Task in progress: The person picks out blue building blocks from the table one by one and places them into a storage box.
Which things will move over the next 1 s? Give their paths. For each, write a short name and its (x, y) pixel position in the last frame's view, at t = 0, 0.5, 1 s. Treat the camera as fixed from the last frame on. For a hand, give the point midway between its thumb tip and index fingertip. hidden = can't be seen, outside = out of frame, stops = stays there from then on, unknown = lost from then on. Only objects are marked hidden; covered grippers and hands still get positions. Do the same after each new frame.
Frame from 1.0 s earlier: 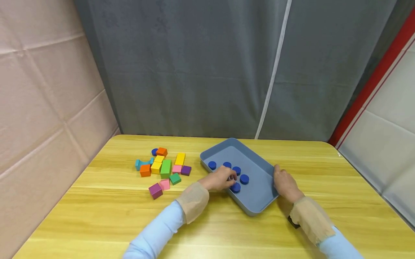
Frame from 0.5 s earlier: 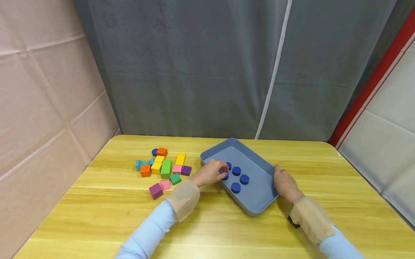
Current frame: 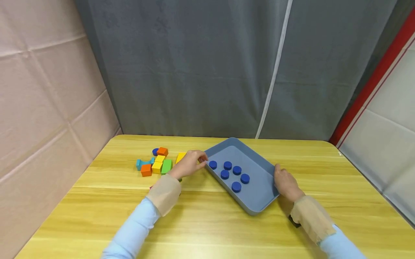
left hand: (207, 164) (187, 154) (173, 153)

